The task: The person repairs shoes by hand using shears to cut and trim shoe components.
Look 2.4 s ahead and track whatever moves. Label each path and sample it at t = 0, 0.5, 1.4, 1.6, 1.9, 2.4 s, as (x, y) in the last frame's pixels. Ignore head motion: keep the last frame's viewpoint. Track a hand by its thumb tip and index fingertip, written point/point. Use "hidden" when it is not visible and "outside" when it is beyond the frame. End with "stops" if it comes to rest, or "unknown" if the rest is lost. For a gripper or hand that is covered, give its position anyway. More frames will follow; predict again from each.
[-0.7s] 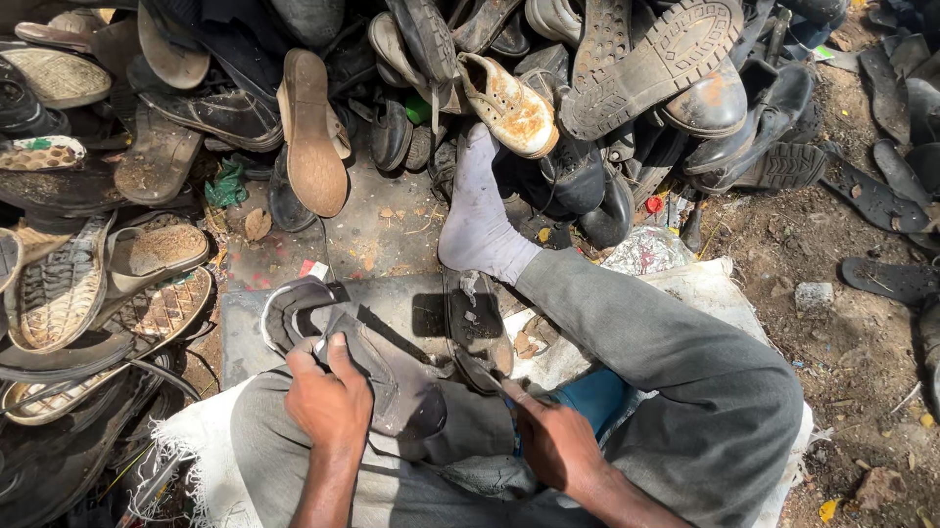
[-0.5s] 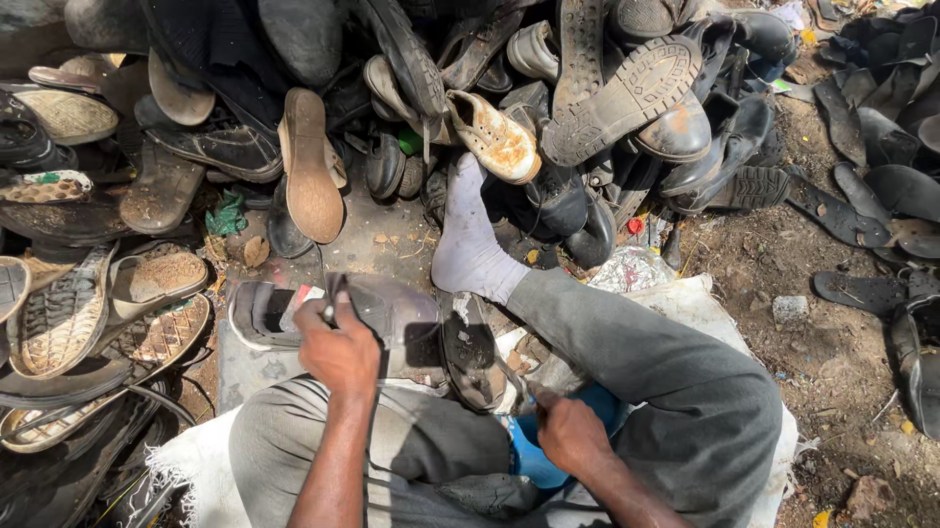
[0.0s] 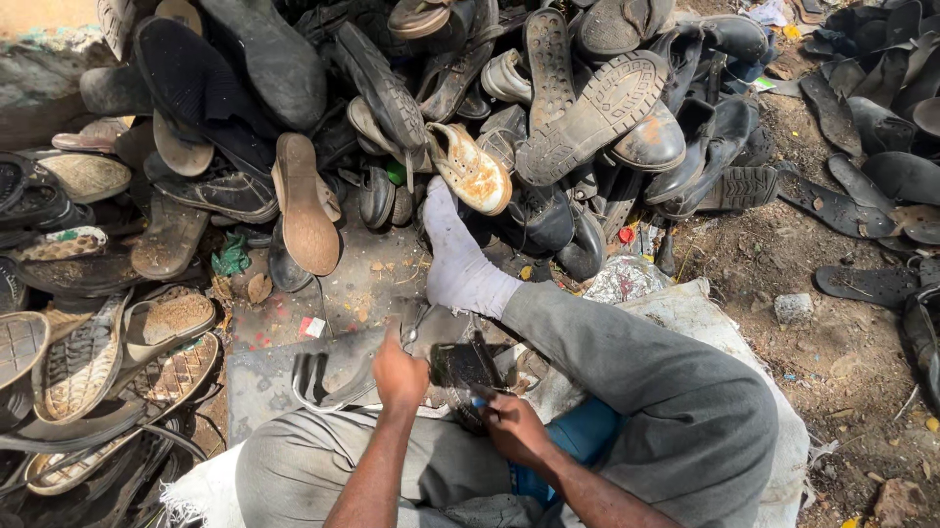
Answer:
grey sneaker upper: (374, 367) (367, 127) hidden hidden hidden hidden
dark shoe sole with beige rim: (467, 381) (467, 381) (386, 376) outside hidden hidden
blue-handled knife: (477, 400) (447, 396) (506, 365) (494, 371) (477, 365) (480, 361)
tan sandal with brown sole: (304, 205) (304, 205) (304, 205) (304, 205) (304, 205) (381, 286)
left hand: (428, 346)/(392, 311) (448, 201)/(439, 214) (340, 364)/(346, 367) outside (254, 250)/(230, 253) (413, 354)/(402, 342)
right hand: (488, 411)/(477, 397) (473, 425)/(474, 424) (519, 394)/(518, 401) (516, 400)/(505, 395) (499, 395)/(489, 379) (497, 387)/(493, 367)

